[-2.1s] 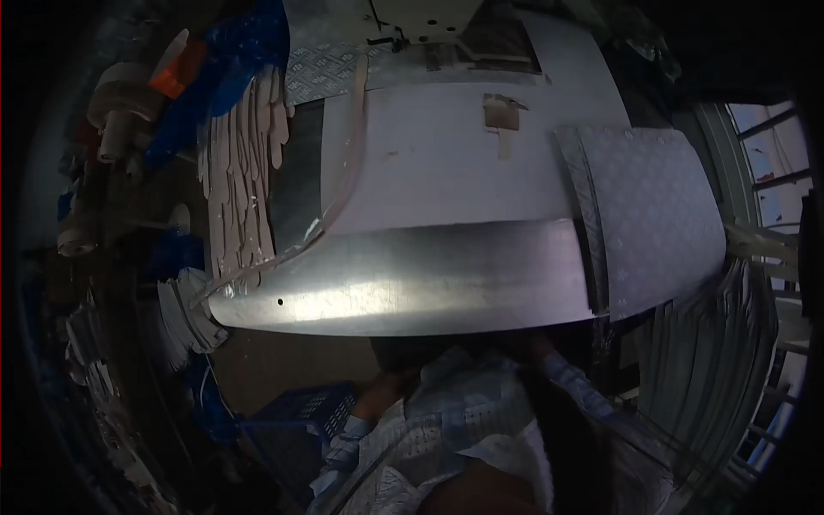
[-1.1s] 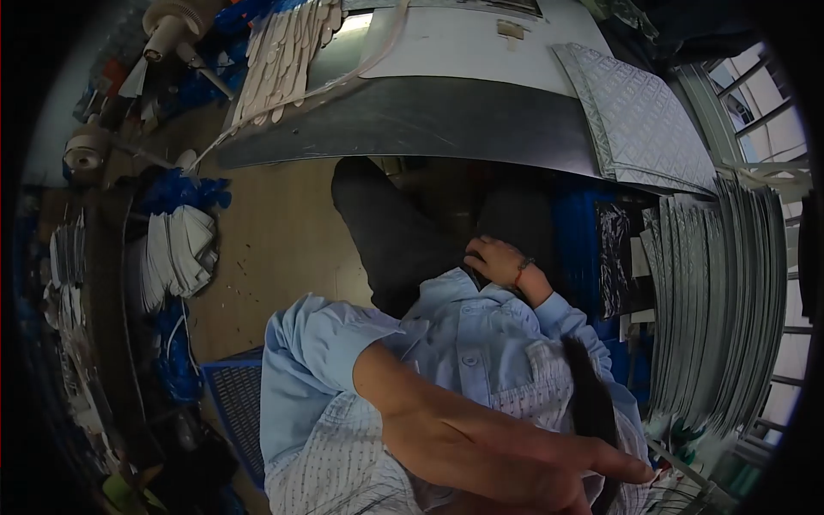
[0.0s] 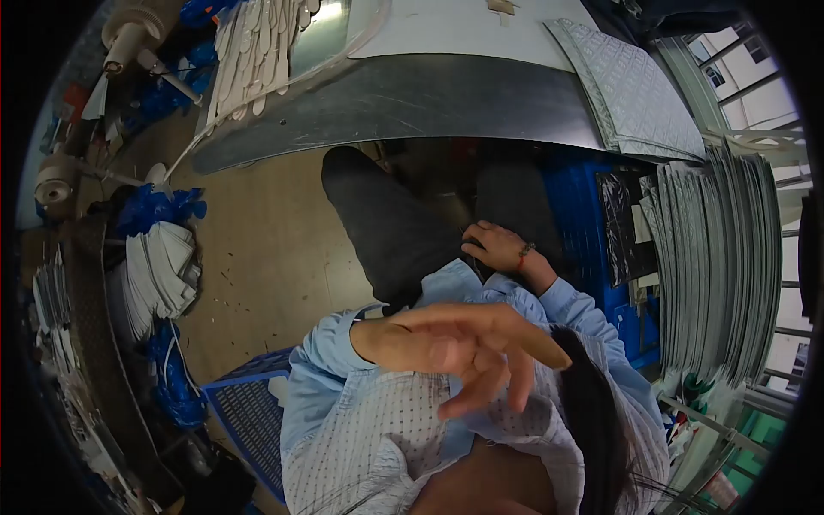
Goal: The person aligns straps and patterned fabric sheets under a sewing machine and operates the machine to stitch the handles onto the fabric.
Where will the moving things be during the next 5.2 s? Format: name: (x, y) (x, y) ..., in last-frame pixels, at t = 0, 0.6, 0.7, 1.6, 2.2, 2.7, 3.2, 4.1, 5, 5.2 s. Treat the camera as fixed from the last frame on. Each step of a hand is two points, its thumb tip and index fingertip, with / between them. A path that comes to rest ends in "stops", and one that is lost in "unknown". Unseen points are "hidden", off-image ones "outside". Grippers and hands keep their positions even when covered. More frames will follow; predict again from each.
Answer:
pale pink handle strap in clear sleeve: (309, 75) (309, 75) (309, 75) (348, 76) (291, 38) (304, 17) (317, 36) (411, 63) (397, 32) (411, 46)
left hand: (441, 353)/(552, 354) (501, 293)/(526, 261) (486, 297)/(515, 259) (340, 53)/(347, 18) outside outside outside outside outside/(541, 10) (503, 23)/(505, 29)
right hand: (464, 249)/(467, 240) (467, 259)/(464, 248) (470, 253)/(467, 241) (544, 15)/(532, 2) (530, 19)/(512, 1) (513, 8)/(485, 15) (510, 16)/(501, 30) (444, 29)/(433, 51) outside outside

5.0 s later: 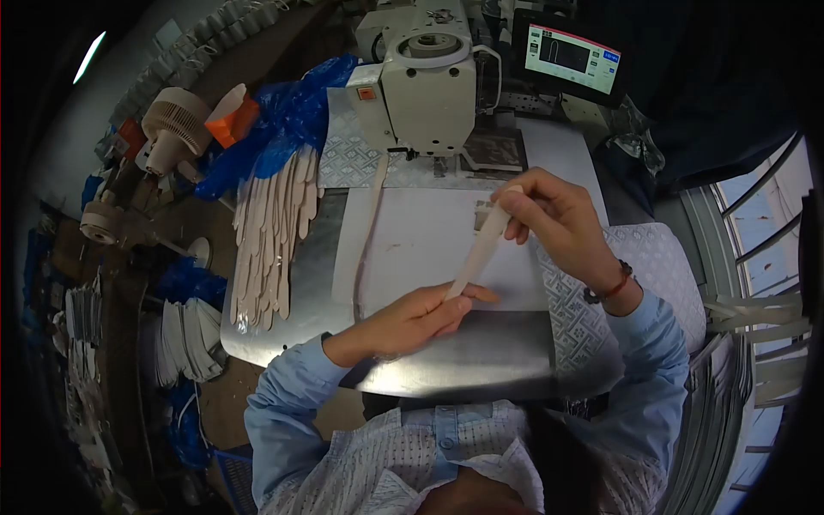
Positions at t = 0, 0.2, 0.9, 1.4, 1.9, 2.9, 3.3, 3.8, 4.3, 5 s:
pale pink handle strap in clear sleeve: (360, 309) (382, 295) (404, 305) (386, 308) (387, 307) (393, 311) (397, 314) (404, 313) (403, 307) (394, 324)
left hand: (465, 306)/(489, 304) (451, 314)/(465, 299) (450, 202)/(467, 185) (448, 199)/(463, 185) (448, 193)/(461, 181) (440, 206)/(454, 188) (440, 205)/(453, 188) (438, 202)/(450, 188) (437, 197)/(449, 184) (428, 213)/(441, 199)
right hand: (520, 187)/(504, 182) (563, 143)/(554, 150) (465, 164)/(463, 159) (476, 174)/(460, 167) (472, 171)/(457, 165) (481, 188)/(458, 178) (483, 188)/(459, 176) (484, 188)/(458, 175) (479, 184)/(460, 174) (472, 211)/(455, 196)

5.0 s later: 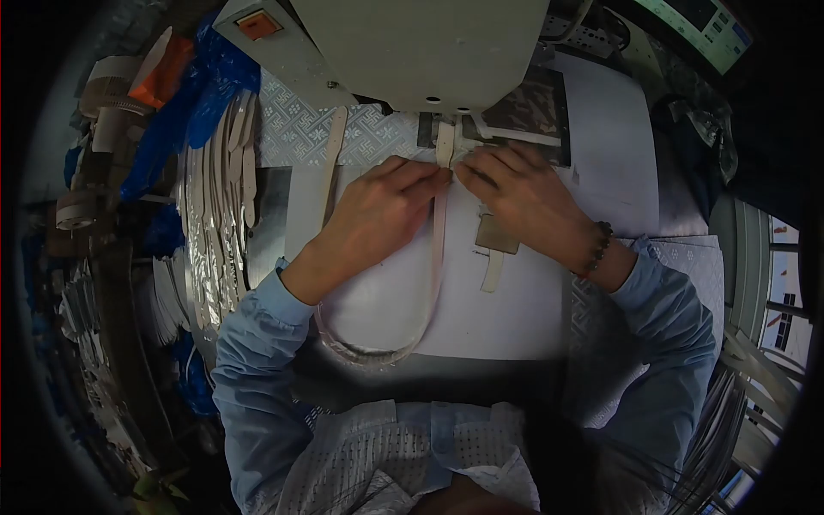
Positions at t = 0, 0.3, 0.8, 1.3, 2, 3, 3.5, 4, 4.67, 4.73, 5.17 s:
pale pink handle strap in clear sleeve: (372, 359) (372, 334) (370, 344) (392, 330) (249, 441) hidden hidden hidden hidden hidden hidden
silver patterned fabric sheet: (371, 133) (371, 133) (371, 133) (287, 77) (180, 317) hidden hidden hidden hidden hidden hidden
silver patterned fabric sheet: (603, 322) (603, 322) (603, 322) (603, 322) (603, 322) (639, 296) (649, 297) (672, 281) (727, 231) (722, 243) (627, 244)
left hand: (420, 202)/(441, 179) (424, 191)/(445, 161) (267, 160)/(271, 138) (349, 109)/(336, 83) (142, 377)/(123, 357) (180, 366)/(166, 366) (574, 259)/(595, 248) (578, 264)/(622, 248) (654, 322)/(679, 296) (642, 313)/(661, 292) (453, 154)/(461, 61)
right hand: (489, 196)/(463, 170) (474, 202)/(468, 166) (475, 221)/(471, 177) (490, 230)/(485, 182) (623, 261)/(605, 208) (621, 244)/(612, 198) (631, 239)/(628, 182) unknown

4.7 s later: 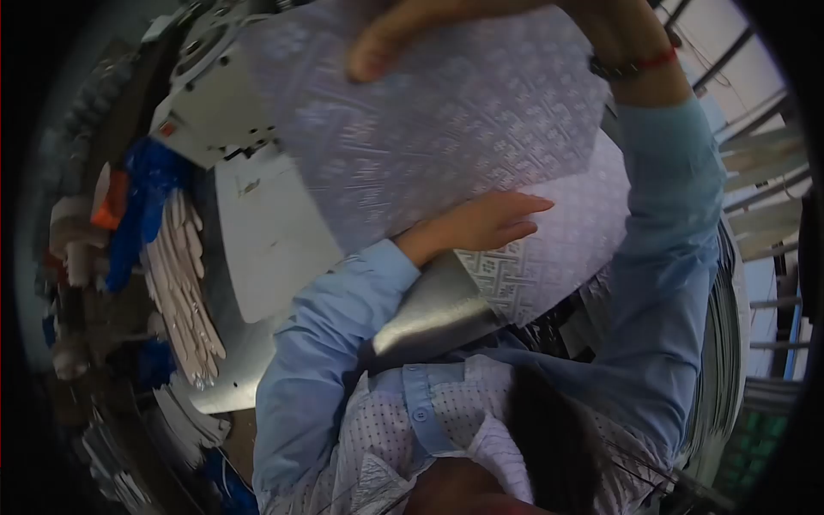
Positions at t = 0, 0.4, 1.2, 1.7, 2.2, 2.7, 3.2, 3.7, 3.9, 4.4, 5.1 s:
silver patterned fabric sheet: (431, 122) (285, 199) (315, 197) (325, 201) (339, 178) (301, 181) (321, 182) (319, 181) (319, 181) (323, 182) (345, 168)
left hand: (525, 244)/(540, 213) (209, 211)/(205, 159) (229, 196)/(248, 170) (230, 193)/(235, 176) (232, 194)/(232, 176) (264, 247)/(232, 216) (296, 255)/(251, 216) (295, 256)/(250, 216) (293, 256)/(249, 216) (292, 256)/(247, 214) (282, 264)/(247, 216)
right hand: (450, 69)/(438, 38) (215, 184)/(201, 146) (404, 113)/(374, 113) (423, 105)/(390, 97) (416, 48)/(419, 46) (414, 75)/(432, 65) (450, 69)/(458, 63) (449, 71)/(457, 62) (448, 72)/(457, 63) (451, 71)/(459, 62) (444, 107)/(453, 71)

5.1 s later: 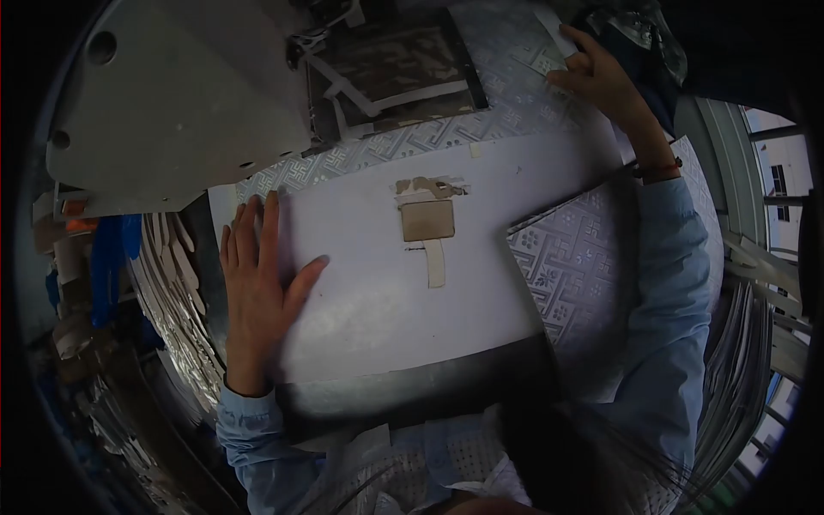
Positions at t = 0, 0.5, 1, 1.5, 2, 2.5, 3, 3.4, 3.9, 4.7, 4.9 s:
silver patterned fabric sheet: (418, 135) (414, 139) (409, 142) (380, 138) stops
pale pink handle strap in clear sleeve: hidden hidden hidden hidden hidden (202, 406) (348, 424) (300, 384) (336, 364) (325, 353) (321, 348)
left hand: (322, 262)/(271, 196) (321, 262)/(270, 198) (314, 267)/(269, 202) (212, 289)/(180, 255) (141, 218)/(130, 197) (276, 514)/(259, 509) (339, 390)/(383, 304) (390, 314)/(433, 282) (365, 236)/(389, 203) (335, 200)/(349, 177) (336, 194)/(350, 171)
right hand: (548, 75)/(557, 32) (549, 73)/(561, 34) (548, 75)/(556, 38) (561, 71)/(558, 42) (568, 93)/(563, 53) (288, 421)/(259, 413) (383, 413)/(397, 398) (400, 86)/(390, 97) (358, 117)/(362, 114) (373, 125)/(342, 127) (375, 120)/(338, 122)

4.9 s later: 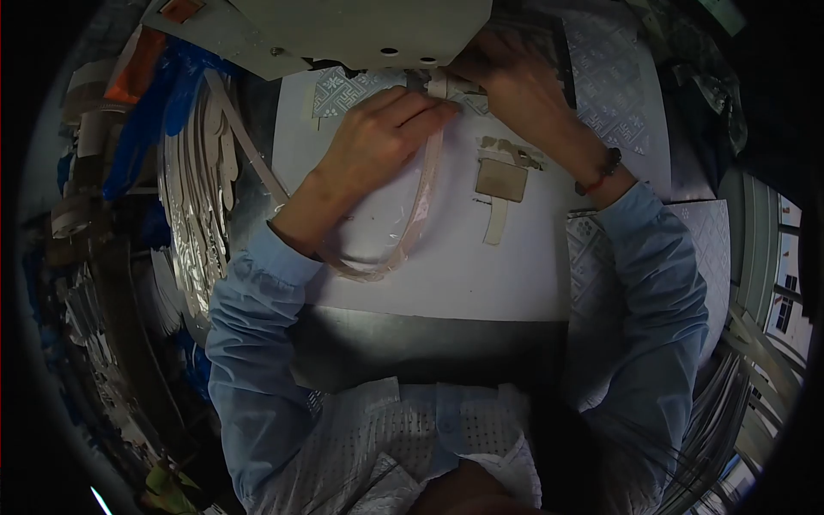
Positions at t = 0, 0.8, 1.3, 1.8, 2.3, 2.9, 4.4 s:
silver patterned fabric sheet: (466, 100) (466, 100) (466, 100) (466, 100) (466, 100) (466, 100) (416, 90)
pale pink handle strap in clear sleeve: (357, 273) (357, 274) (358, 283) (358, 284) (357, 278) (354, 306) (367, 285)
left hand: (427, 127)/(451, 111) (426, 142)/(450, 115) (414, 149)/(438, 124) (416, 146)/(436, 123) (415, 141)/(437, 121) (419, 182)/(435, 163) (323, 41)/(328, 33)
right hand: (482, 77)/(448, 66) (497, 100)/(449, 91) (491, 103)/(448, 87) (488, 103)/(451, 89) (486, 106)/(451, 89) (488, 148)/(447, 126) (634, 10)/(626, 7)

